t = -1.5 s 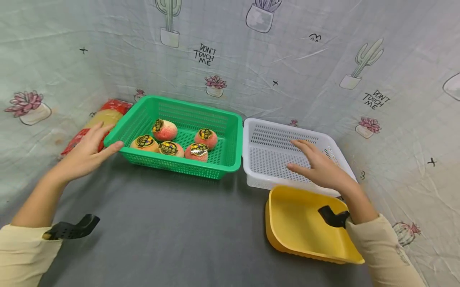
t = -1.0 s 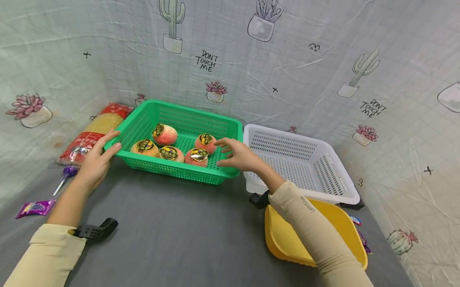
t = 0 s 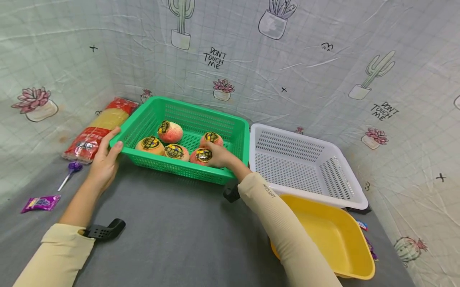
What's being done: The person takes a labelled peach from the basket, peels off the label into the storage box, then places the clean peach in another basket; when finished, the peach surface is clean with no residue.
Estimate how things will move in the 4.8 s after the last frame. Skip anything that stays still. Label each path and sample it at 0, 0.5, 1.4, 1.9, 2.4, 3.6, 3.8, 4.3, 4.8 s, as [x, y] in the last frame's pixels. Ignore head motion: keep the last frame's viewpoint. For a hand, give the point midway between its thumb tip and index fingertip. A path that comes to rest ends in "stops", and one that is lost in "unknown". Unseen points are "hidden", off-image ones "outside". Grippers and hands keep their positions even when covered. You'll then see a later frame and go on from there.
pink speckled peach: [201, 157] [218, 150] [236, 218] [227, 223] stops
black and yellow label: [204, 155] [221, 147] [241, 214] [231, 219] [230, 219] [230, 220] [231, 221] [262, 213] [296, 225]
left hand: [118, 134] [118, 134] [118, 135] [116, 136] [186, 190] [223, 222] stops
right hand: [200, 156] [213, 150] [231, 218] [222, 223] [223, 222] [239, 220] [239, 220] [274, 219] [304, 228]

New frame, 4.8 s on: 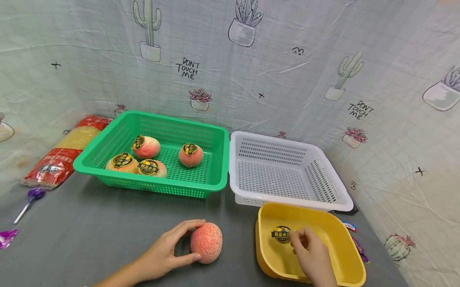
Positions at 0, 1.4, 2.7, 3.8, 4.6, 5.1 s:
pink speckled peach: [206, 243] [206, 243] [207, 242] [241, 230] [259, 177] [248, 184]
black and yellow label: [282, 234] [276, 243] stops
left hand: [201, 241] [201, 240] [200, 191] stops
right hand: [290, 236] [285, 242] [210, 239] [234, 229] [257, 177] [247, 184]

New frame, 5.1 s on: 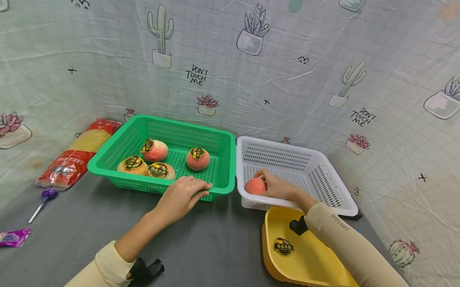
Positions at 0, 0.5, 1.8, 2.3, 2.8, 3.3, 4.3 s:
pink and cream speckled peach: [161, 172] [161, 172] [161, 172] [160, 170] [161, 169] [199, 159] [230, 263]
black and yellow label: [158, 170] [158, 170] [158, 170] [158, 169] [160, 168] [203, 155] [231, 260]
left hand: [209, 192] [209, 192] [103, 151] [102, 152] [103, 152] [103, 154] [131, 141]
right hand: [253, 187] [251, 185] [171, 165] [157, 170] [159, 169] [196, 159] [224, 263]

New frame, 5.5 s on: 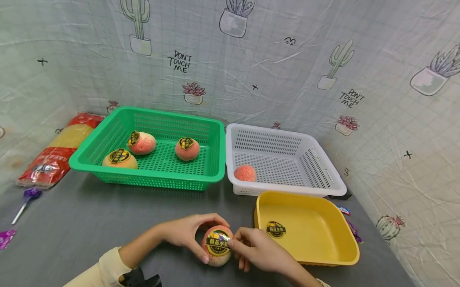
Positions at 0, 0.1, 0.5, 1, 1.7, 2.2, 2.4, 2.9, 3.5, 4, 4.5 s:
pink and cream speckled peach: [218, 246] [218, 247] [218, 247] [218, 246] [218, 246] [219, 246] [218, 245] [218, 246] [229, 240] [275, 167] [270, 175]
black and yellow label: [218, 242] [218, 243] [219, 244] [268, 225] [300, 232] stops
left hand: [219, 243] [218, 243] [218, 243] [216, 243] [217, 243] [218, 242] [221, 230] [196, 181] stops
right hand: [228, 250] [227, 250] [228, 248] [278, 231] [308, 237] [279, 218] [251, 222] [212, 244] [222, 240] [269, 166] [265, 174]

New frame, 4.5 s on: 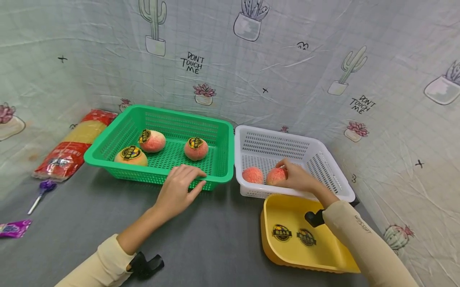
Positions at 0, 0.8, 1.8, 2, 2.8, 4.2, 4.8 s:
yellow peach with red blush: [131, 158] [131, 158] [131, 158] [131, 158] [129, 157] [197, 161] [213, 248]
black and yellow label: [130, 152] [130, 152] [130, 152] [130, 152] [131, 153] [202, 151] [213, 240]
left hand: [204, 180] [204, 181] [90, 142] [92, 143] stops
right hand: [272, 176] [269, 173] [175, 155] [155, 155] [129, 155] [198, 159] [211, 247]

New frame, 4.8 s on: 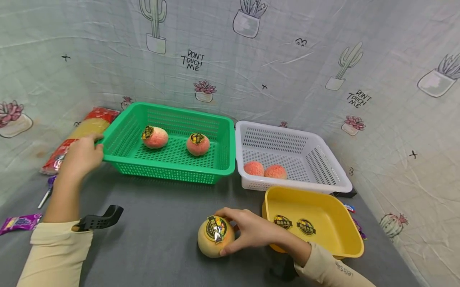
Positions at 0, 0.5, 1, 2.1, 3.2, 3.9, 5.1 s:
yellow peach with red blush: [216, 237] [215, 238] [215, 238] [217, 239] [221, 229] stops
black and yellow label: [216, 229] [217, 229] [217, 228] [219, 231] [244, 213] [296, 241] [298, 239]
left hand: [99, 139] [98, 137] [167, 152] [218, 239] [222, 230] [222, 229] [207, 195]
right hand: [214, 236] [215, 235] [229, 226] [230, 241] [256, 219] [304, 243] [232, 223]

